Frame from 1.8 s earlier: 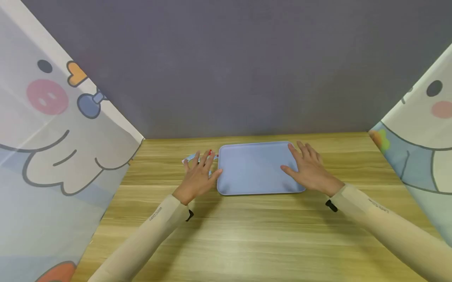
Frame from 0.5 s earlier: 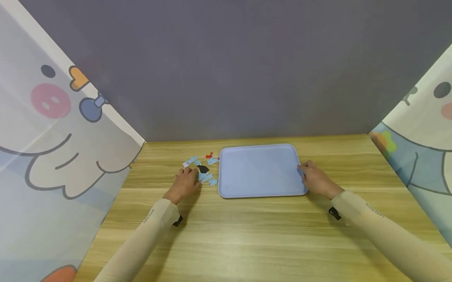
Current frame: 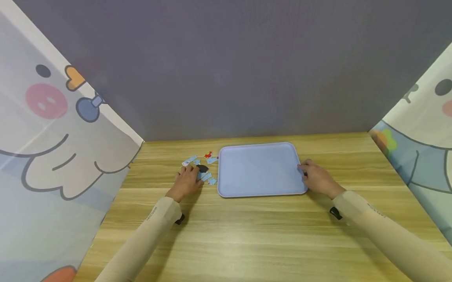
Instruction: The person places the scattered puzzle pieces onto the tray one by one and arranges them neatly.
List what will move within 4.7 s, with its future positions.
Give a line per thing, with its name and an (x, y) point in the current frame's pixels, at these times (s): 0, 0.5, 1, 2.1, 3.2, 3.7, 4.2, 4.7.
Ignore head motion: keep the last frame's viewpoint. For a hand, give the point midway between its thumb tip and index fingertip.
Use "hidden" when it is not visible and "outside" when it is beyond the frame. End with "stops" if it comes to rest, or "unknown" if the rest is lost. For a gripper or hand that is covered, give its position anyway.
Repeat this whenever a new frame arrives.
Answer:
light blue puzzle piece with black back: (203, 168) (205, 168) (204, 169) (208, 166) (206, 160) (214, 159) (216, 158) (220, 160)
left hand: (198, 178) (202, 174) (202, 172) (204, 169) (204, 162) (216, 157) (218, 160) (221, 161)

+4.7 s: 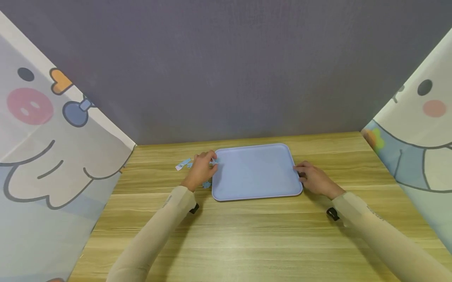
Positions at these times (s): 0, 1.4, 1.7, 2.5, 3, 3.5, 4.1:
light blue puzzle piece with black back: (215, 163) (223, 168) (222, 168) (224, 164) (224, 165) (224, 162) (224, 159)
left hand: (215, 163) (222, 171) (221, 170) (225, 168) (225, 168) (225, 163) (216, 157)

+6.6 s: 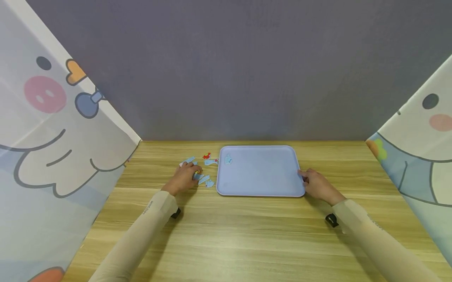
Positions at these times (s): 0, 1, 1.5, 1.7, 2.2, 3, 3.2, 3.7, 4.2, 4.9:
wide light blue puzzle piece: (197, 176) hidden hidden (197, 179) (196, 181) (196, 182) (196, 182) (196, 181) (200, 175) (206, 169)
left hand: (197, 178) (200, 173) (199, 176) (198, 182) (197, 186) (197, 187) (196, 187) (197, 185) (200, 178) (207, 172)

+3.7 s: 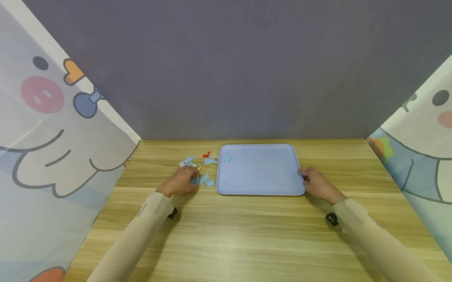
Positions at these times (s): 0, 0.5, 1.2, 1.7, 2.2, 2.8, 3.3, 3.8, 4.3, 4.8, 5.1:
wide light blue puzzle piece: (196, 180) (200, 174) (205, 169) (215, 166) (225, 164) (229, 159) (236, 157) (238, 155) stops
left hand: (196, 184) (200, 177) (207, 171) (216, 168) (225, 165) (233, 160) (239, 159) (240, 157) stops

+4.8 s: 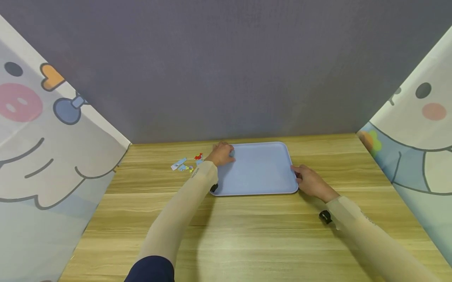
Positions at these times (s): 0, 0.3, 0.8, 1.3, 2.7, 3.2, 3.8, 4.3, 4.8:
left hand: (234, 156) (233, 155) (225, 156) (210, 160) (201, 185) stops

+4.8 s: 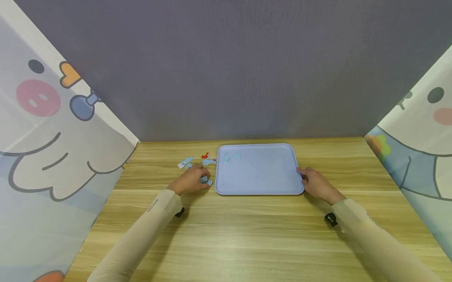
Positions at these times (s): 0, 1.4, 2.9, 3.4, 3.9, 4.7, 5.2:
narrow light blue puzzle piece: (204, 179) (197, 186) (193, 193) (194, 194) (194, 193) (197, 187) (201, 185)
left hand: (208, 186) (197, 192) (194, 198) (194, 198) (194, 199) (197, 192) (200, 189)

